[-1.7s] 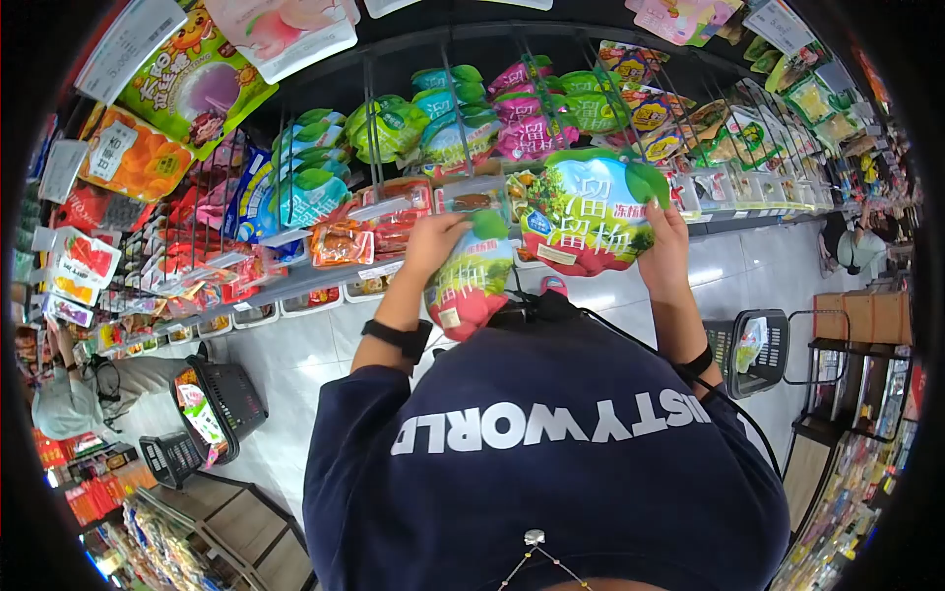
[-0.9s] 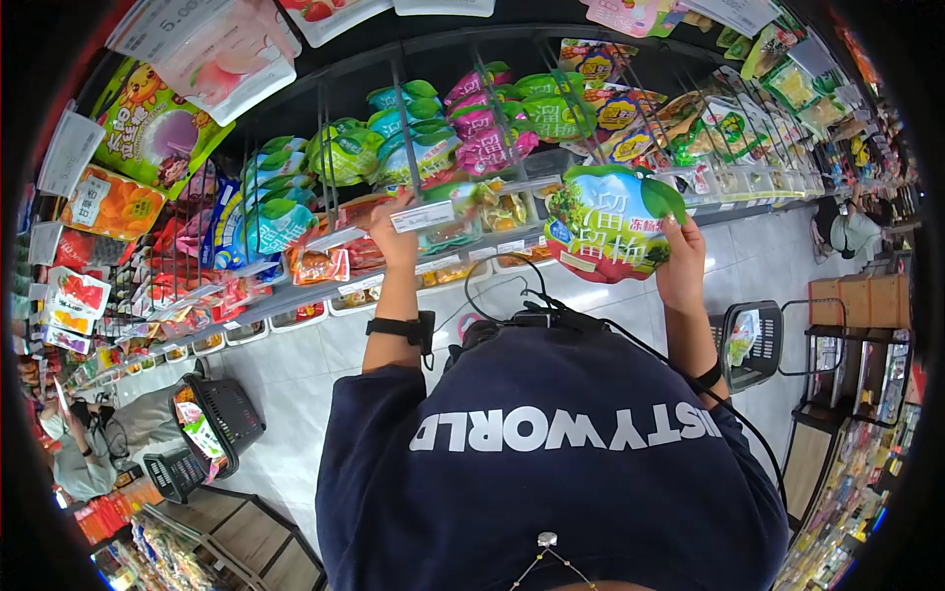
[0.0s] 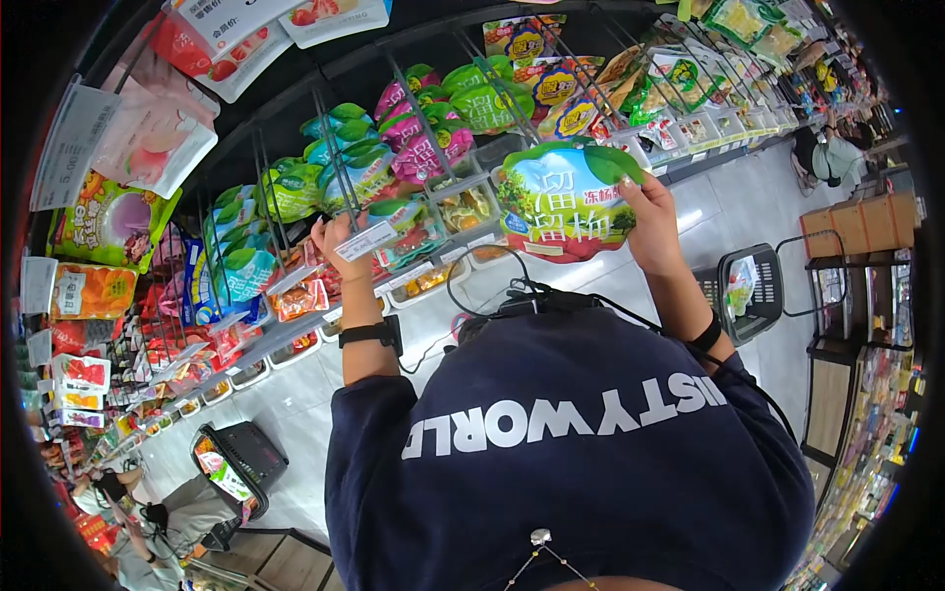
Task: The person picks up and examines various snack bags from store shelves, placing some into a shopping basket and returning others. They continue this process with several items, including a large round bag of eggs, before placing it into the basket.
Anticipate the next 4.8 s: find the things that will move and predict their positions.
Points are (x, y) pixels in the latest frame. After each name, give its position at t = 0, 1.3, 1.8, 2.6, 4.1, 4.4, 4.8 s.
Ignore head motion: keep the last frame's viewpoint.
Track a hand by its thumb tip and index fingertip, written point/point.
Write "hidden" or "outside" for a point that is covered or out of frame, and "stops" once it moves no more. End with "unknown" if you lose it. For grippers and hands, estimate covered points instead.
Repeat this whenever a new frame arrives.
blue-green-red plum snack bag: (393, 232) (351, 188) (351, 188) (351, 188) (351, 188) hidden hidden
blue-green-red plum snack bag: (565, 202) (387, 246) (377, 222) (381, 236) (374, 214) (371, 195) (374, 204)
left hand: (363, 215)/(352, 217) (350, 249)/(350, 242) (344, 221)/(344, 221) (343, 234)/(342, 234) (338, 211)/(340, 217) (329, 195)/(318, 199) (437, 310)/(437, 306)
right hand: (624, 181)/(613, 170) (406, 222)/(402, 223) (402, 208)/(405, 212) (402, 211)/(402, 213) (393, 190)/(394, 195) (442, 236)/(443, 227) (659, 354)/(659, 354)

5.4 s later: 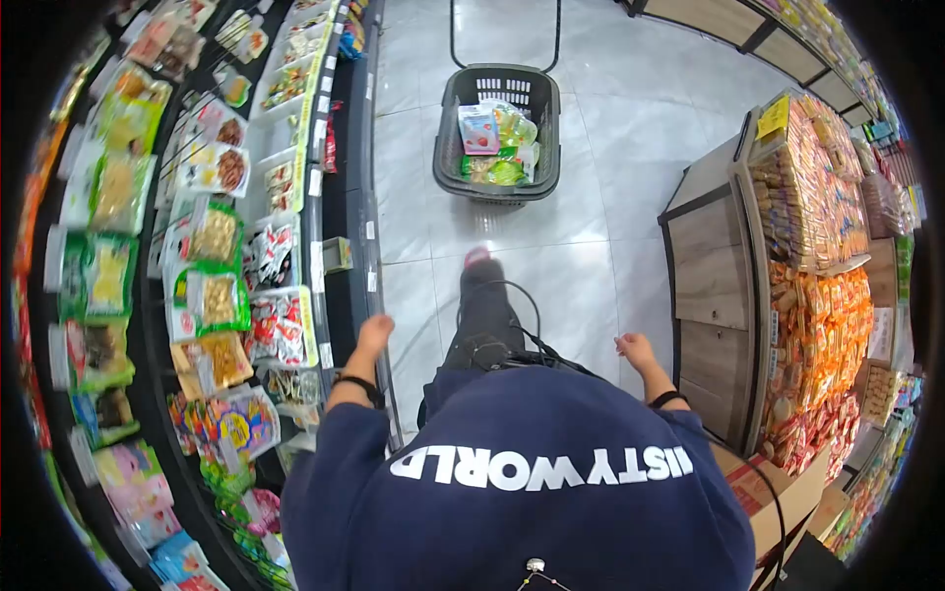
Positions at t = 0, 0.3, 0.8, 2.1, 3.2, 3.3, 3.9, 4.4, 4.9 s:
pale blue and pink strawberry pouch: (478, 129) (478, 129) (478, 129) (548, 136) outside outside (177, 550) (178, 549) (180, 563)
green plum snack bag: (505, 171) (505, 171) (512, 178) (573, 164) outside outside (252, 518) (223, 502) (223, 503)
left hand: (394, 323)/(390, 321) (471, 163)/(469, 161) (505, 170)/(498, 168) (532, 136)/(525, 135) outside outside (175, 573)/(172, 576) (179, 584)/(178, 586) (173, 587)/(169, 587)
right hand: (617, 338)/(620, 349) (608, 240)/(614, 256) (558, 154)/(556, 156) (587, 159)/(573, 142) outside outside (258, 510)/(241, 497) (227, 494)/(214, 484) (225, 496)/(213, 487)

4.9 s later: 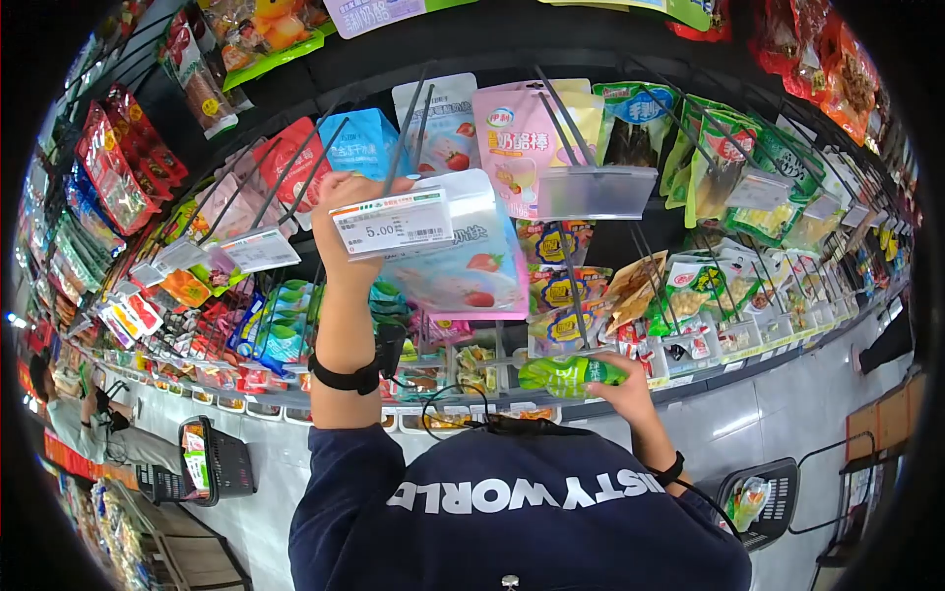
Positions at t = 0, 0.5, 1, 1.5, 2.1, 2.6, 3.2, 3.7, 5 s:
pale blue and pink strawberry pouch: (461, 248) (452, 234) (459, 173) (454, 196) stops
green plum snack bag: (570, 375) (576, 384) (581, 382) (552, 358) (480, 409) (499, 376) (505, 364) (507, 368) (509, 324)
left hand: (401, 201)/(396, 186) (394, 196)/(384, 191) (418, 123)/(405, 120) (486, 336)/(482, 302) (462, 402)/(459, 392) (490, 366)/(489, 362) (485, 371)/(488, 352) (485, 353)/(485, 349) (458, 525)/(462, 520)
right hand: (587, 388)/(590, 361) (592, 399)/(596, 369) (599, 394)/(603, 366) (576, 355)/(579, 319) (494, 413)/(487, 394) (511, 379)/(515, 371) (518, 346)/(516, 346) (519, 345)/(516, 349) (634, 566)/(634, 569)

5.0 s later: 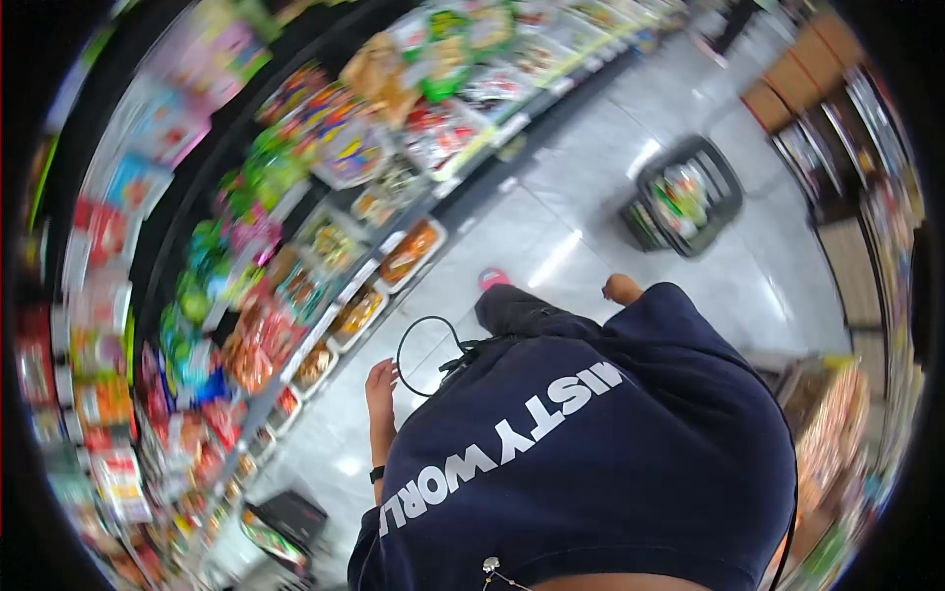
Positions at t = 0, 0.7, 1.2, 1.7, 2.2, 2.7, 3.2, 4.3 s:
green and white chicken feet bag: hidden (662, 214) (662, 214) (659, 209) (658, 211) (734, 194) (765, 205) (572, 61)
left hand: (389, 366)/(393, 360) (633, 211)/(626, 215) (697, 203)/(695, 202) (678, 212)/(679, 212) (679, 217)/(678, 218) (745, 194)/(745, 191) (781, 183)/(768, 164) (555, 19)/(547, 21)
right hand: (602, 294)/(605, 298) (739, 334)/(736, 347) (733, 322)/(730, 325) (737, 302)/(734, 302) (736, 310)/(731, 310) (765, 266)/(767, 260) (794, 225)/(786, 209) (591, 55)/(586, 50)

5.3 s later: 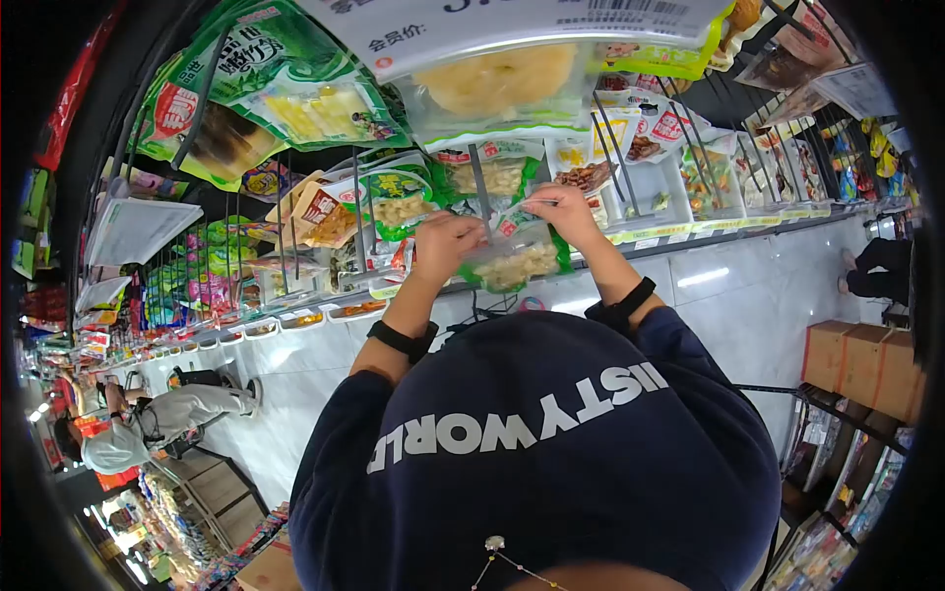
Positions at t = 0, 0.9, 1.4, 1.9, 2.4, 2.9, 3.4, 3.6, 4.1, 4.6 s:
green and white chicken feet bag: (511, 248) (499, 234) (500, 238) (500, 226) (507, 221) (505, 222) (473, 190) (484, 182) stops
left hand: (481, 233)/(477, 229) (481, 232)/(475, 227) (481, 228)/(475, 225) (491, 228)/(474, 223) (486, 230)/(473, 231) (482, 228)/(474, 215) (459, 282)/(463, 257) (458, 334)/(463, 312) (436, 423)/(442, 409) (539, 481)/(542, 473)
right hand: (528, 209)/(527, 206) (524, 205)/(523, 203) (525, 204)/(525, 203) (526, 196)/(525, 196) (525, 194)/(521, 191) (517, 176)/(514, 174) (511, 139)/(524, 133) (520, 192)/(543, 177) (588, 484)/(584, 486) (593, 553)/(585, 554)

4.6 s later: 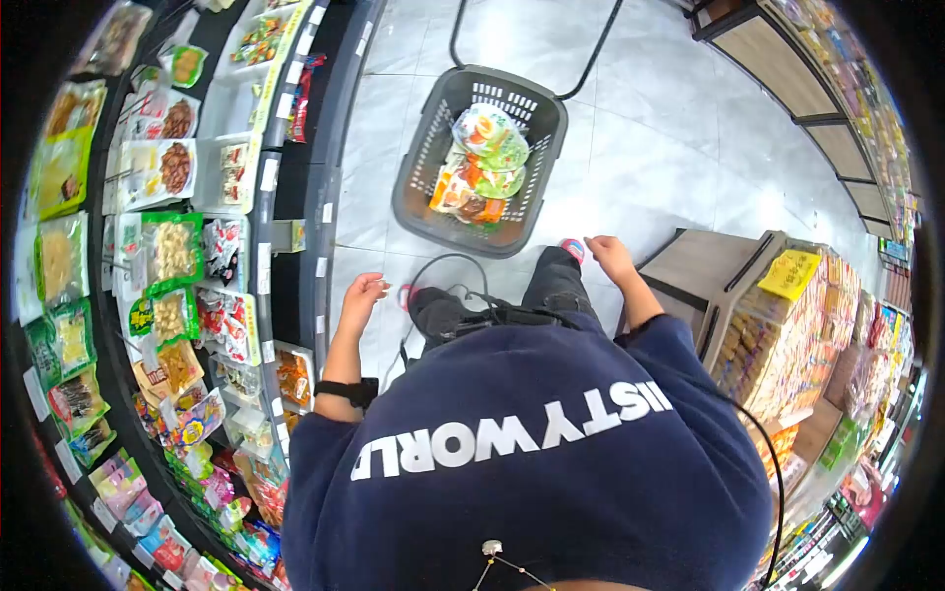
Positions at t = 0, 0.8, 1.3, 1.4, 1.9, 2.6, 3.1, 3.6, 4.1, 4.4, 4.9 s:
pair of round green-white egg bags: (490, 137) (489, 131) (487, 134) (486, 133) (490, 123) (519, 121) (543, 131) (529, 126) (525, 132) (522, 106) (599, 29)
round green-white egg bag: hidden hidden hidden hidden hidden (467, 115) (483, 138) (479, 153) (472, 159) (446, 148) (531, 14)
round green-white egg bag: hidden hidden hidden hidden hidden (480, 129) (480, 129) (480, 129) (477, 128) (436, 85) outside
left hand: (381, 284)/(383, 276) (508, 153)/(505, 167) (494, 146)/(487, 169) (492, 151)/(487, 171) (493, 139)/(491, 141) (499, 132)/(505, 136) (493, 157)/(491, 169) (492, 170)/(492, 178) (496, 176)/(497, 178) (477, 156)/(476, 159) (574, 66)/(567, 66)
right hand: (590, 242)/(594, 253) (659, 206)/(669, 213) (634, 179)/(641, 181) (632, 177)/(640, 179) (584, 128)/(589, 130) (543, 133)/(536, 135) (568, 129)/(568, 132) (563, 116)/(564, 126) (558, 122)/(559, 132) (560, 98)/(552, 103) (624, 49)/(622, 45)

